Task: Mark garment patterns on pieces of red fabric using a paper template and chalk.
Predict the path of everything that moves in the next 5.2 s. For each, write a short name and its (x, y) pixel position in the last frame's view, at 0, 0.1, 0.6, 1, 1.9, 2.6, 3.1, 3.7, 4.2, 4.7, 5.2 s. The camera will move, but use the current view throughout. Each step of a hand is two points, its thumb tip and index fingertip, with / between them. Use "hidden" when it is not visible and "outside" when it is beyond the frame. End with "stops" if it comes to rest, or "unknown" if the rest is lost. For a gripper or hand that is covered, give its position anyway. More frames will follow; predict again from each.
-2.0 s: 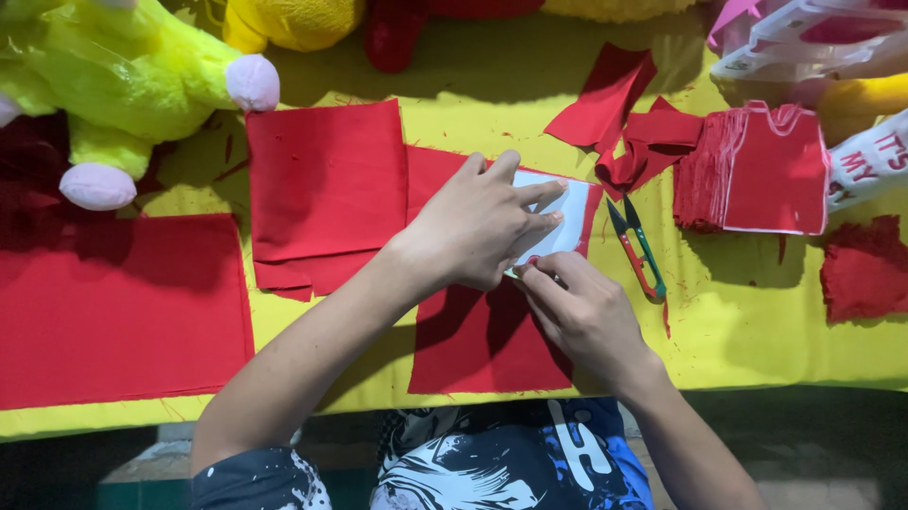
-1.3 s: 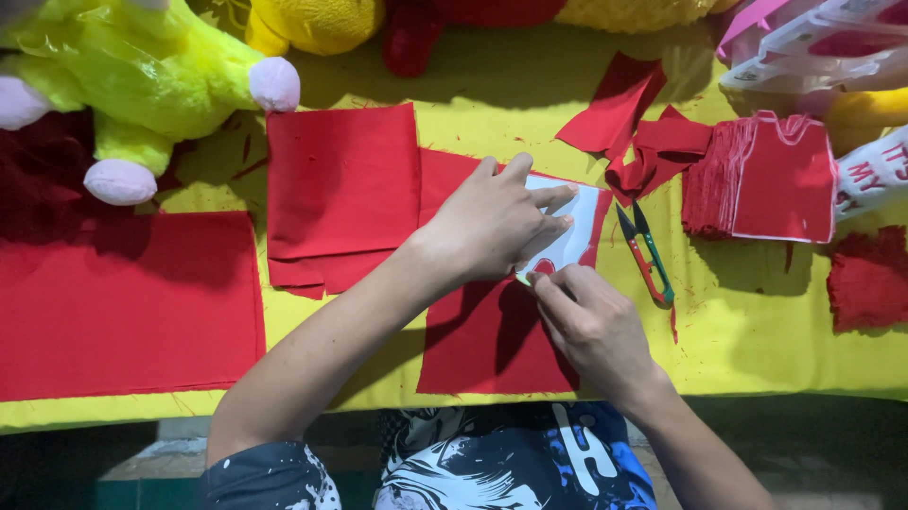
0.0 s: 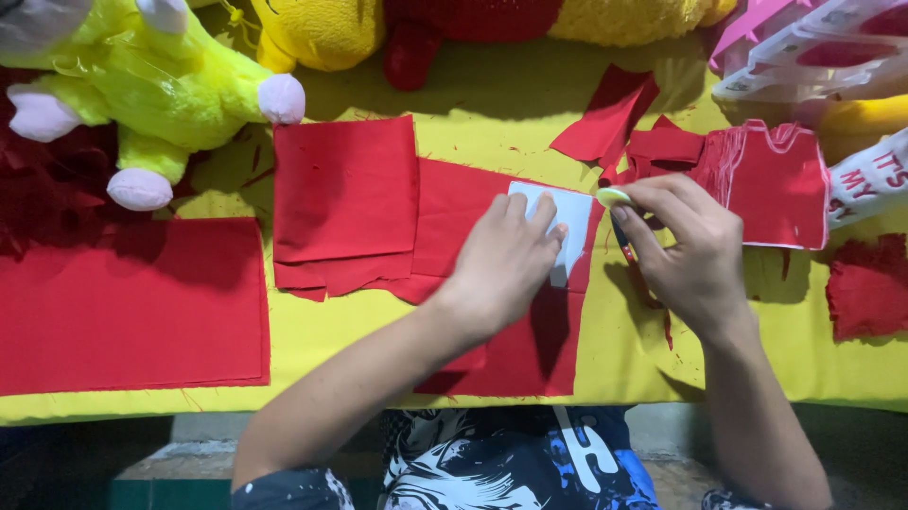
white paper template: (550, 231) (550, 226) (523, 210) (517, 211) (520, 219) (531, 235) (518, 256) (519, 227) (515, 245) (521, 229) (519, 227)
round yellow tailor's chalk: (613, 197) (600, 184) (510, 171) (509, 170) (500, 183) (488, 224) (479, 251) hidden hidden hidden hidden
left hand: (531, 269)/(552, 232) (549, 280)/(563, 224) (561, 272)/(551, 244) (553, 277)/(552, 256) (573, 275)/(555, 256) (585, 282)/(555, 229) (582, 279)/(554, 231) stops
right hand: (614, 209)/(619, 190) (604, 193)/(608, 178) (530, 174)/(516, 167) (523, 178)/(516, 173) (515, 182)/(500, 178) (501, 208)/(503, 225) (493, 243)/(505, 251) (516, 201)/(511, 208) (506, 229)/(511, 233) (475, 207)/(472, 227) (516, 208)/(496, 210)

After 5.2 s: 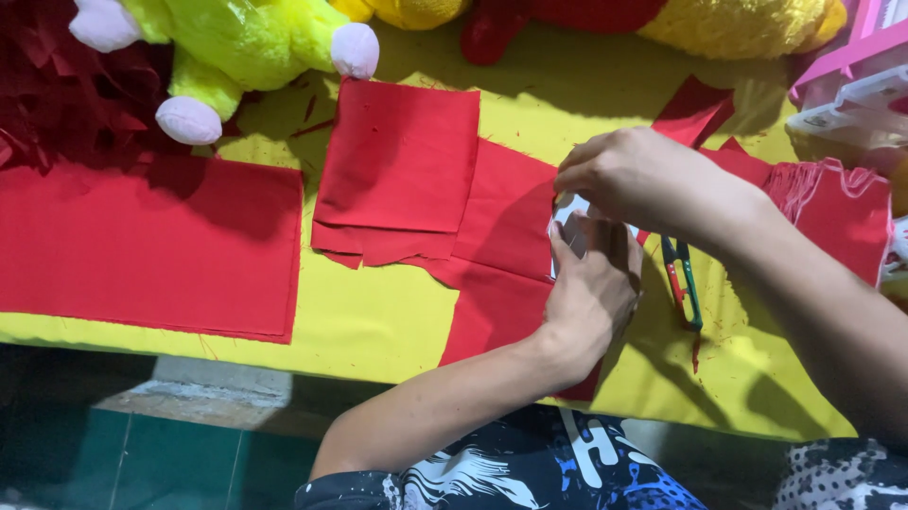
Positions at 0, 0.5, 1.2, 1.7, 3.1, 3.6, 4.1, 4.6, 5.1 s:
white paper template: (580, 224) (561, 256) (608, 246) (606, 243) (611, 245) (612, 247) (607, 247) stops
round yellow tailor's chalk: hidden (540, 239) (652, 272) hidden hidden hidden hidden hidden (589, 288)
left hand: (631, 284)/(622, 233) (620, 288)/(605, 266) (577, 228)/(585, 232) (585, 204)/(599, 209) (582, 223)/(597, 219) (581, 225)/(595, 225) (573, 217)/(583, 223) (565, 227)/(591, 223) (573, 222)/(595, 221)
right hand: (586, 204)/(566, 202) (559, 240)/(553, 248) (656, 278)/(660, 268) (538, 264)/(550, 268) (566, 279)/(574, 265) (557, 274)/(564, 269) (551, 264)/(546, 268) (560, 301)/(559, 281) (592, 286)/(591, 276)

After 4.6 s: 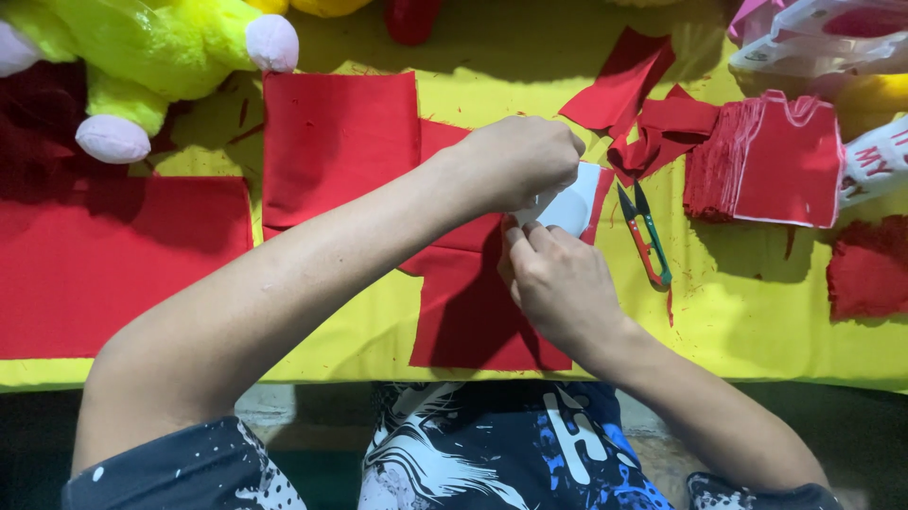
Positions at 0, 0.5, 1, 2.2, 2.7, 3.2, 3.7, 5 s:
white paper template: (565, 204) (561, 203) (568, 202) (460, 175) (471, 144) (468, 130) stops
round yellow tailor's chalk: hidden (543, 246) hidden (607, 228) (535, 215) (518, 208) (507, 212) (511, 231)
left hand: (522, 192)/(545, 185) (527, 186)/(548, 181) (531, 181)/(545, 183) (450, 189)/(454, 162) (473, 186)/(459, 135) (485, 203)/(453, 117) (490, 204)/(447, 114) (485, 205)/(441, 114)
right hand: (523, 265)/(518, 245) (546, 243)/(543, 233) (522, 248)/(524, 236) (616, 243)/(620, 217) (535, 227)/(537, 212) (514, 214)/(524, 208) (502, 213)/(521, 222) (510, 226)/(538, 246)

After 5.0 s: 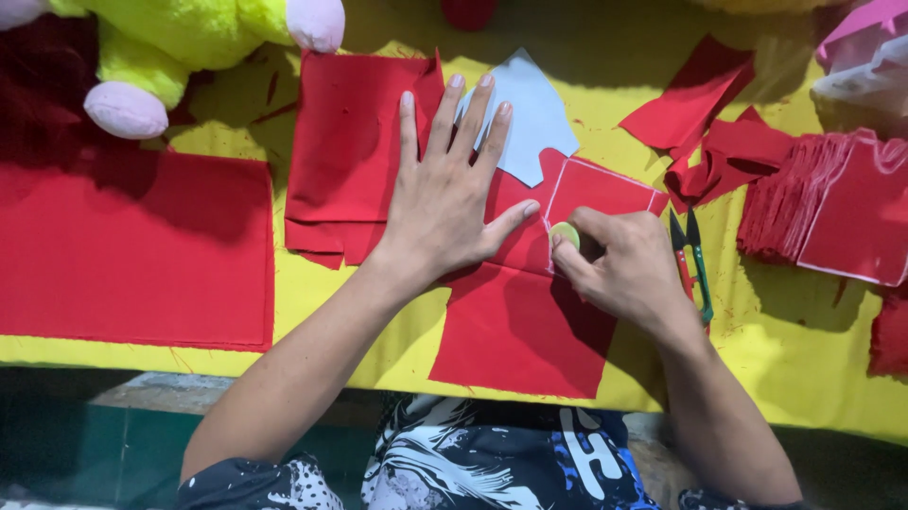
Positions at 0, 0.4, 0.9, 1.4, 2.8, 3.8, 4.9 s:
white paper template: (524, 118) (524, 118) (524, 118) (525, 127) (573, 327) (574, 320) (570, 317)
round yellow tailor's chalk: (565, 237) (563, 240) (579, 254) (667, 240) (657, 313) (667, 304) (684, 286)
left hand: (540, 206)/(507, 101) (538, 206)/(505, 102) (539, 205)/(507, 100) (540, 203)/(528, 124) (587, 376)/(592, 326) (595, 363)/(602, 320) (583, 359)/(596, 315)
right hand: (564, 231)/(593, 257) (565, 232)/(591, 264) (573, 248)/(600, 278) (655, 241)/(659, 248) (650, 315)/(647, 314) (662, 312)/(657, 306) (676, 294)/(672, 280)

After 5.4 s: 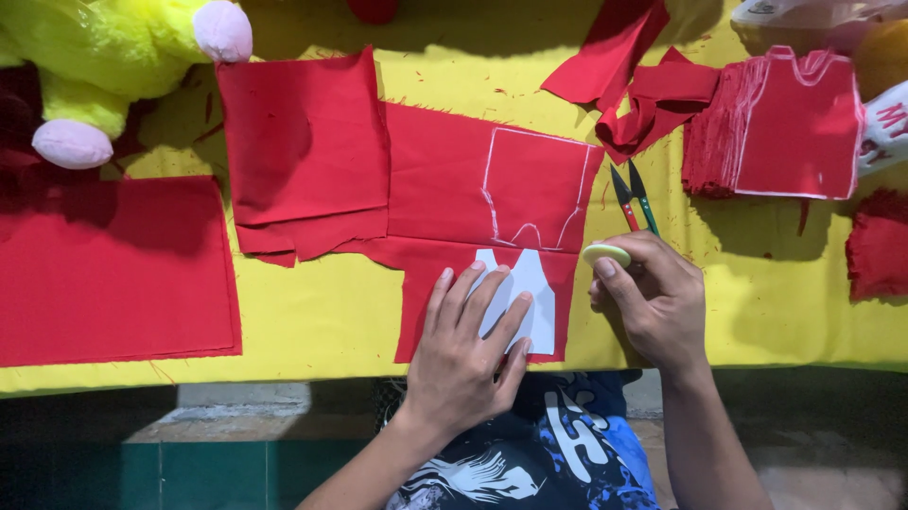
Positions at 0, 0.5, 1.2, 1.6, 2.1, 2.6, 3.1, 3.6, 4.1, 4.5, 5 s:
round yellow tailor's chalk: (606, 256) (575, 239) (530, 229) (531, 229) (539, 228) (488, 241) (466, 249) (486, 248) (500, 241) (504, 247) (502, 260)
left hand: (527, 341)/(527, 296) (525, 342)/(528, 297) (518, 351)/(524, 302) (503, 341)/(524, 298) (502, 334)/(524, 297) (514, 341)/(525, 299) (515, 348)/(523, 301) (515, 344)/(526, 299) (512, 337)/(524, 297) (517, 332)/(526, 293) (515, 329)/(519, 300)
right hand: (600, 265)/(594, 250) (567, 253)/(569, 233) (537, 242)/(532, 224) (539, 241)/(534, 224) (550, 236)/(546, 221) (502, 256)/(495, 238) (496, 265)/(494, 258) (500, 264)/(514, 259) (512, 256)/(512, 244) (504, 254)/(510, 235) (504, 273)/(507, 262)

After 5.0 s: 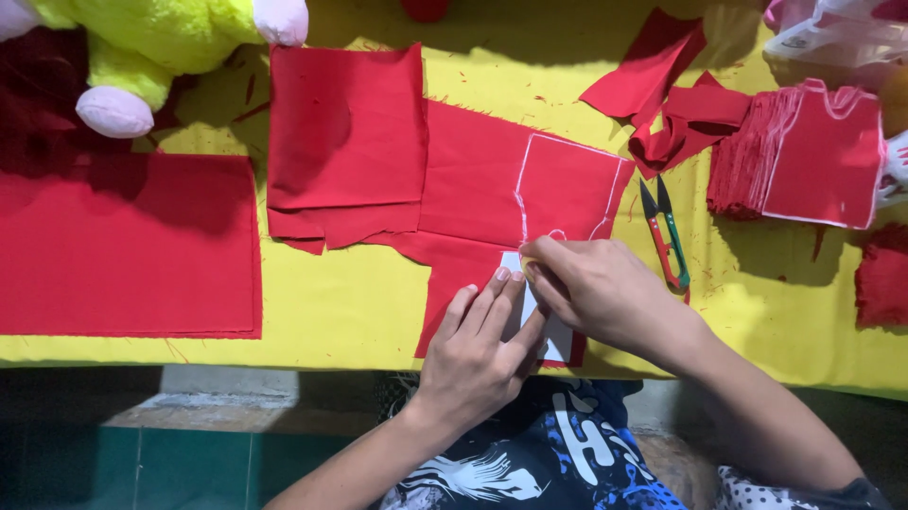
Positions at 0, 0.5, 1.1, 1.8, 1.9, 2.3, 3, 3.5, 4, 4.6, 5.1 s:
right hand: (530, 275)/(533, 265) (524, 267)/(533, 252) (547, 287)/(522, 245) (551, 294)/(519, 257) (553, 293)/(520, 262) (563, 286)/(534, 246) (554, 289)/(520, 260) (574, 260)/(533, 237) (575, 273)/(537, 273) (560, 268)/(539, 257) (585, 249)/(546, 256)

